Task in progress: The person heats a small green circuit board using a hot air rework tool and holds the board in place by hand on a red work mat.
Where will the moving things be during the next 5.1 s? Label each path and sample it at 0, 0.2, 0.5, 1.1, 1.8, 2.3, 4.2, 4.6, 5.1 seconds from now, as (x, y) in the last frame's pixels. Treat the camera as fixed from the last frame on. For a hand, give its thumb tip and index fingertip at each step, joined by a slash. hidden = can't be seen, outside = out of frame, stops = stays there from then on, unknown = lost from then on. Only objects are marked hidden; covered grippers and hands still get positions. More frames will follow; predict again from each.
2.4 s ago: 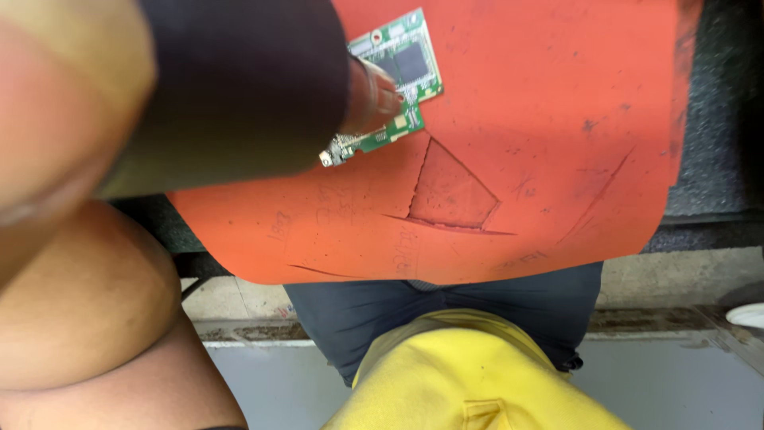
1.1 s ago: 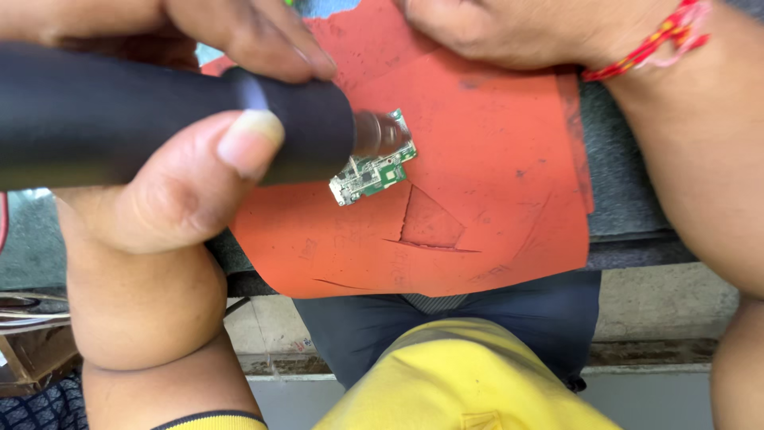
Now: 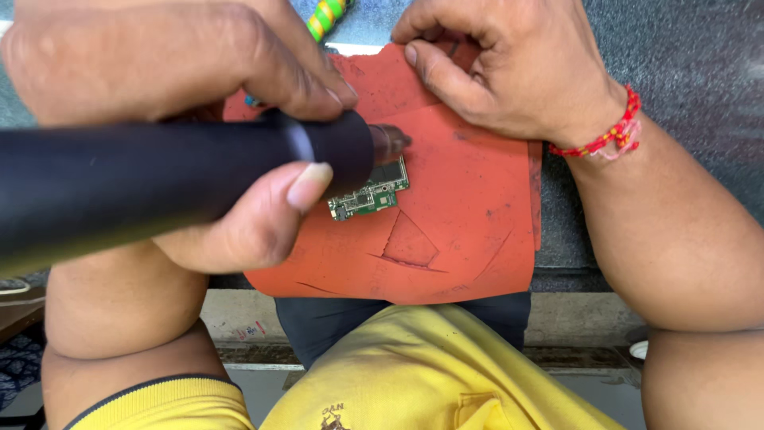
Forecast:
black hot air rework gun: (155, 179) (161, 199) (156, 182) (181, 217) (159, 213) (200, 224) (186, 238) (153, 209) (128, 173)
left hand: (349, 243)/(315, 166) (360, 198)/(326, 150) (349, 199)/(320, 155) (349, 227)/(311, 170) (346, 228)/(306, 159) (347, 248)/(317, 182) (357, 216)/(319, 172) (354, 217)/(308, 178) (343, 218)/(301, 176)

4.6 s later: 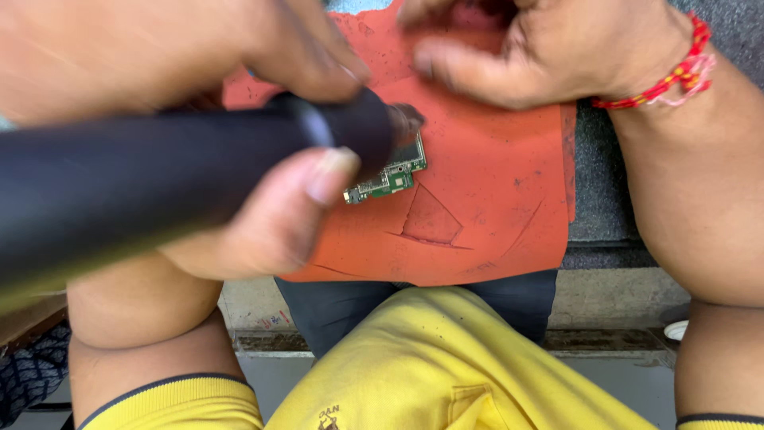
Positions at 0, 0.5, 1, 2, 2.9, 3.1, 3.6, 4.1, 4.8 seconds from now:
black hot air rework gun: (161, 179) (133, 139) (168, 186) (208, 218) (232, 222) (205, 232) (224, 225) (217, 231) (208, 224)
small green circuit board: (384, 170) (387, 150) (389, 161) (396, 145) (402, 141) (390, 147) (408, 141) (395, 136) (393, 145)
left hand: (375, 188)/(324, 148) (364, 189)/(316, 144) (368, 195)/(328, 146) (378, 190)/(327, 146) (388, 188)/(331, 145) (389, 170)/(332, 127) (394, 197)/(336, 148) (389, 213)/(336, 162) (375, 193)/(334, 143)
right hand: (443, 66)/(441, 34) (440, 155)/(431, 95) (438, 157)/(427, 94) (435, 155)/(421, 94) (435, 155)/(421, 94) (432, 156)/(418, 95) (434, 153)/(417, 92) (434, 152)/(419, 87) (430, 155)/(420, 94)

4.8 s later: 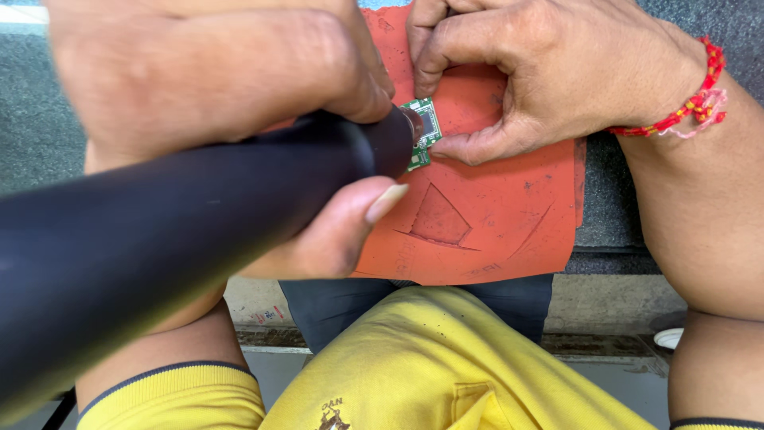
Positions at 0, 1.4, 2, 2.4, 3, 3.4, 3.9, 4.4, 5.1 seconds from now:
black hot air rework gun: (215, 215) (204, 301) (225, 285) (242, 284) (223, 277) (185, 288) (179, 256) (179, 255) (212, 286)
small green circuit board: (413, 136) (413, 152) (413, 157) (406, 162) (408, 146) (396, 140) (403, 120) (415, 135) (404, 162)
left hand: (392, 187)/(349, 133) (242, 273)/(253, 204) (292, 262)/(277, 201) (305, 263)/(292, 209) (274, 258)/(263, 195) (239, 265)/(232, 197) (240, 236)/(233, 170) (235, 231)/(233, 154) (277, 255)/(271, 201)
right hand: (439, 149)/(432, 86) (463, 149)/(448, 110) (466, 153)/(449, 117) (457, 160)/(447, 121) (462, 140)/(447, 98) (455, 132)/(441, 85) (485, 122)/(478, 62) (474, 118)/(457, 66) (461, 152)/(449, 105)

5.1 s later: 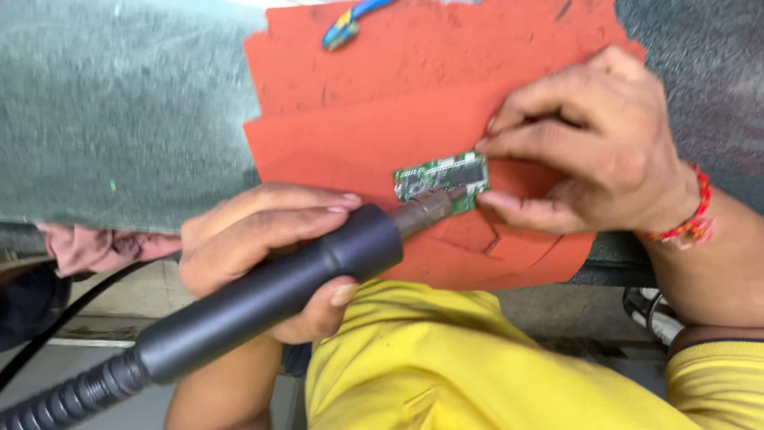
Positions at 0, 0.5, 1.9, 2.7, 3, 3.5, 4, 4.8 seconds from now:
black hot air rework gun: (269, 296) (252, 325) (270, 300) (262, 272) (272, 271) (273, 268) (275, 268) (282, 280)
small green circuit board: (441, 183) (437, 208) (439, 191) (438, 196) (440, 196) (440, 195) (444, 203) (444, 204)
left hand: (351, 273)/(327, 209) (321, 312)/(311, 233) (371, 295)/(338, 223) (357, 270)/(323, 199) (366, 267)/(330, 201) (362, 296)/(339, 223) (366, 271)/(334, 203) (375, 288)/(341, 207)
right hand: (495, 185)/(500, 144) (492, 209)/(501, 181) (489, 202)/(485, 160) (490, 199)/(486, 159) (486, 198)/(483, 156) (492, 196)/(483, 160) (492, 199)/(482, 162) (493, 207)/(485, 166)

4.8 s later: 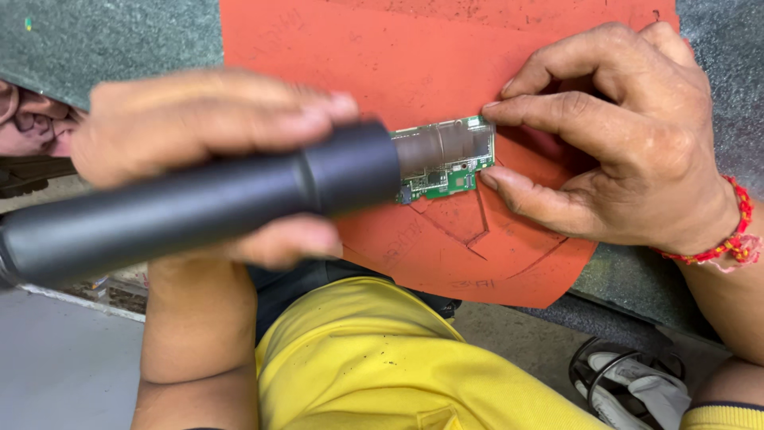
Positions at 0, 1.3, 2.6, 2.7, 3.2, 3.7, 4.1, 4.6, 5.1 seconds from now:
black hot air rework gun: (215, 199) (231, 200) (231, 178) (241, 213) (250, 204) (264, 191) (254, 194) (247, 216) (260, 223)
small green circuit board: (443, 159) (440, 166) (446, 170) (443, 160) (448, 165) (447, 166) (447, 166) (439, 167) (462, 153)
left hand: (343, 233)/(313, 118) (357, 237)/(323, 122) (323, 282)/(323, 152) (325, 282)/(325, 152) (332, 271)/(317, 140) (367, 250)/(328, 130) (362, 253)/(324, 138) (362, 257)/(329, 148) (352, 249)/(331, 159)
right hand: (500, 172)/(502, 115) (496, 177)/(501, 123) (500, 184)/(507, 136) (500, 182)/(507, 136) (503, 178)/(511, 135) (503, 182)/(507, 135) (502, 183)/(507, 133) (497, 186)/(505, 130) (528, 168)/(525, 108)

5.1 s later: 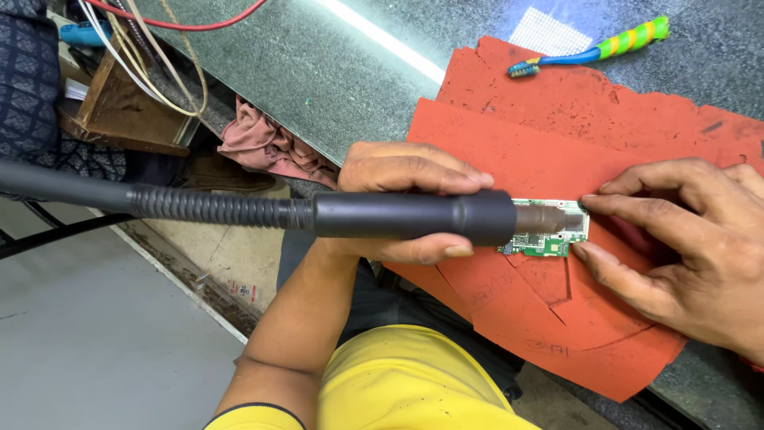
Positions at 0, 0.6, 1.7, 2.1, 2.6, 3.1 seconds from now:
black hot air rework gun: (412, 216) (402, 190) (398, 190) (405, 192) (402, 191) (403, 183)
small green circuit board: (542, 228) (532, 224) (529, 208) stops
left hand: (465, 251)/(472, 188) (458, 221)/(461, 163) (452, 223)/(448, 165) (455, 214)/(449, 162) (457, 210)/(450, 157) (455, 205)/(445, 155)
right hand: (595, 252)/(599, 205) (574, 244)/(581, 200) (574, 235)/(585, 192) stops

